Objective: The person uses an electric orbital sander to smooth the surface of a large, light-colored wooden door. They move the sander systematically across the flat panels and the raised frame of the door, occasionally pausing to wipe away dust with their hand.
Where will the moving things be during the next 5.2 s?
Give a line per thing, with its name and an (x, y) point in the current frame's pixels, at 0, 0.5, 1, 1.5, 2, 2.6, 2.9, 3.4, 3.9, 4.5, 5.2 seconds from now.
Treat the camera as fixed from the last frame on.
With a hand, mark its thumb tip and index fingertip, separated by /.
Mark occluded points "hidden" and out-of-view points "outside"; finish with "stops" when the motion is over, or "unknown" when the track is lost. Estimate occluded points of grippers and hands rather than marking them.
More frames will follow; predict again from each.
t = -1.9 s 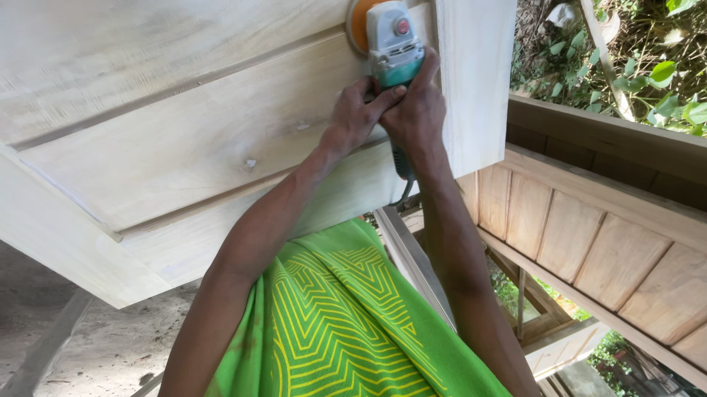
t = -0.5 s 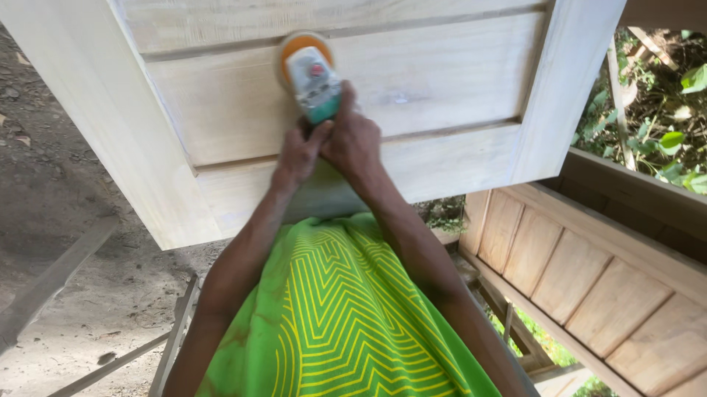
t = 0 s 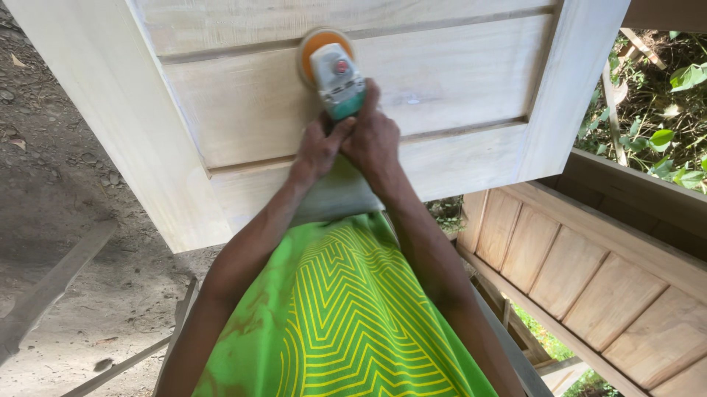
teal electric sander with orange disc: (341, 90) (433, 88) (278, 91) (246, 97) (260, 94) (208, 91) (221, 97) (326, 89) (420, 83) (522, 77) (540, 86)
left hand: (351, 122)/(348, 114) (435, 119)/(416, 116) (290, 123)/(292, 116) (260, 127)/(267, 116) (268, 123)/(278, 118) (219, 117)/(231, 110) (233, 122)/(245, 114) (333, 118)/(333, 113) (424, 113)/(410, 113) (524, 103)/(502, 107) (542, 110)/(514, 117)
right hand: (341, 120)/(372, 83) (412, 109)/(455, 88) (277, 122)/(307, 80) (252, 128)/(278, 82) (254, 122)/(284, 82) (222, 123)/(238, 69) (237, 130)/(252, 76) (323, 117)/(354, 76) (407, 108)/(448, 77) (498, 94)/(547, 79) (513, 99)/(561, 89)

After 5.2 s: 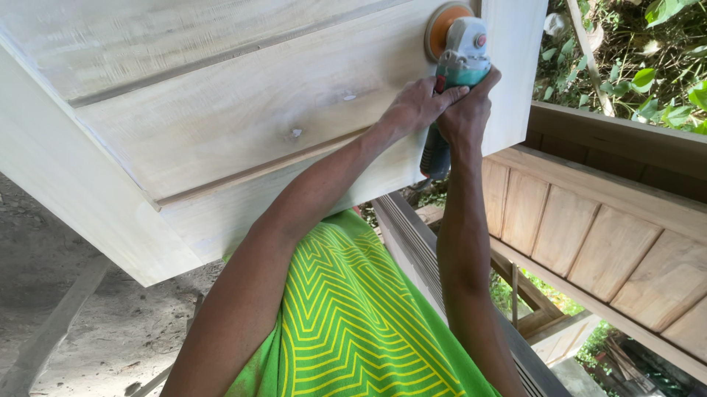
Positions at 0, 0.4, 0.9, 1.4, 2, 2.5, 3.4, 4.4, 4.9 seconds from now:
teal electric sander with orange disc: (462, 64) (393, 102) (254, 131) (152, 172) (272, 144) (320, 125) (153, 170) (116, 155) (154, 192)
left hand: (466, 91)/(446, 99) (395, 129)/(382, 129) (265, 160)/(272, 153) (177, 193)/(193, 180) (284, 174)/(286, 158) (322, 156)/(318, 152) (173, 191)/(185, 173) (129, 183)/(148, 161) (171, 214)/(187, 195)
right hand: (436, 83)/(484, 64) (374, 125)/(419, 97) (251, 160)/(279, 116) (181, 196)/(174, 145) (276, 171)/(294, 132) (303, 150)/(338, 120) (172, 195)/(167, 144) (137, 186)/(135, 132) (173, 220)/(170, 169)

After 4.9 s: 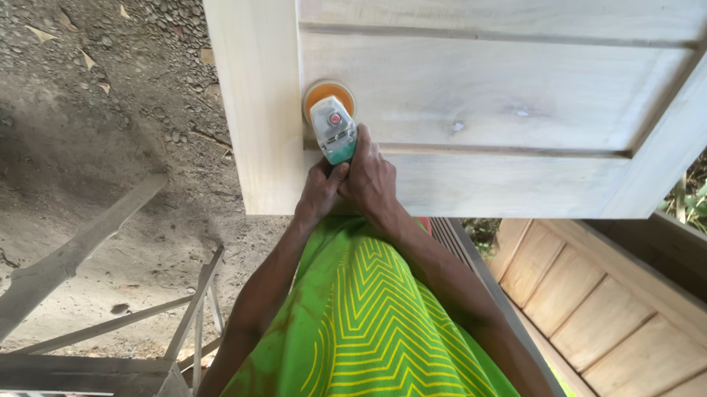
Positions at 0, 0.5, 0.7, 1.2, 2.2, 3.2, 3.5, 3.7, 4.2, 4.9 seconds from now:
teal electric sander with orange disc: (337, 138) (367, 134) (347, 135) (499, 148) (549, 132) (628, 111) (538, 100) (434, 93) (377, 98) (601, 103)
left hand: (347, 163)/(350, 151) (372, 160)/(372, 152) (358, 161)/(361, 153) (413, 137)/(400, 109) (481, 125)/(477, 76) (559, 154)/(557, 125) (529, 129)/(518, 125) (436, 120)/(433, 116) (384, 123)/(389, 115) (553, 135)/(555, 109)
right hand: (341, 168)/(367, 123) (366, 162)/(399, 121) (359, 165)/(385, 120) (477, 169)/(530, 144) (521, 154)/(574, 138) (588, 131)/(648, 118) (507, 121)/(558, 110) (420, 129)/(472, 90) (388, 130)/(414, 87) (565, 127)/(627, 108)

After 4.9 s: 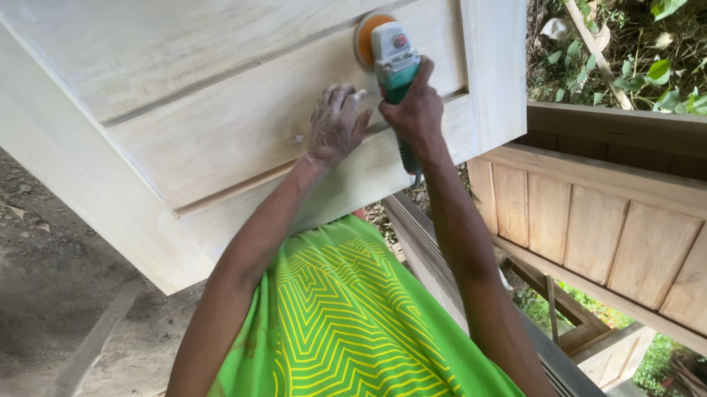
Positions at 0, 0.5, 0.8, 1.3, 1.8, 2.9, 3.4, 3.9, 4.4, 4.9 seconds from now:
teal electric sander with orange disc: (397, 66) (449, 45) (455, 70) (384, 119) (248, 166) (326, 149) (245, 182) (367, 139) (431, 114) (447, 89)
left hand: (368, 113)/(359, 90) (323, 112)/(290, 62) (256, 120)/(208, 80) (233, 157)/(176, 132) (261, 193)/(268, 186) (328, 179)/(325, 167) (267, 203)/(274, 191) (377, 163)/(374, 154) (436, 140)/(422, 141) (451, 113)/(440, 124)
right hand: (383, 99)/(419, 61) (428, 76)/(467, 45) (435, 100)/(474, 71) (369, 147)/(403, 116) (260, 197)/(269, 149) (313, 175)/(340, 143) (270, 205)/(267, 162) (362, 160)/(387, 129) (416, 134)/(452, 111) (430, 109)/(468, 87)

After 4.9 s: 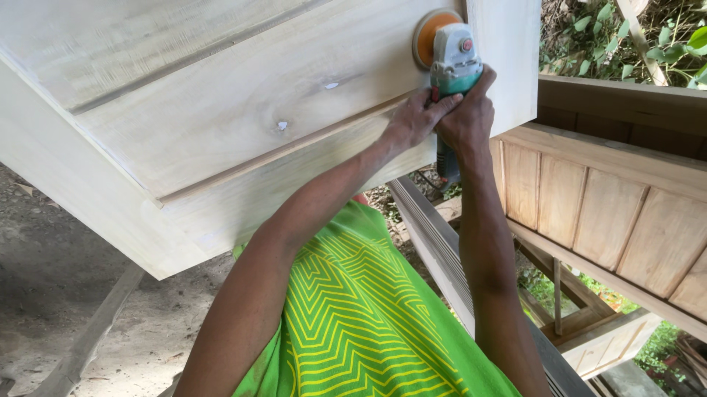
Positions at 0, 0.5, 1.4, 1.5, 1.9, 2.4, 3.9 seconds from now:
teal electric sander with orange disc: (455, 69) (451, 4) (166, 104) (145, 106) (96, 107) (109, 120) (291, 277)
left hand: (458, 98)/(447, 109) (450, 42)/(442, 52) (179, 134)/(199, 118) (160, 137)/(182, 121) (105, 136)/(141, 123) (123, 151)/(153, 138) (189, 225)/(131, 198)
right hand: (435, 92)/(479, 67) (424, 38)/(472, 7) (183, 140)/(189, 83) (166, 144)/(167, 86) (127, 140)/(118, 80) (135, 157)/(131, 99) (277, 297)/(278, 254)

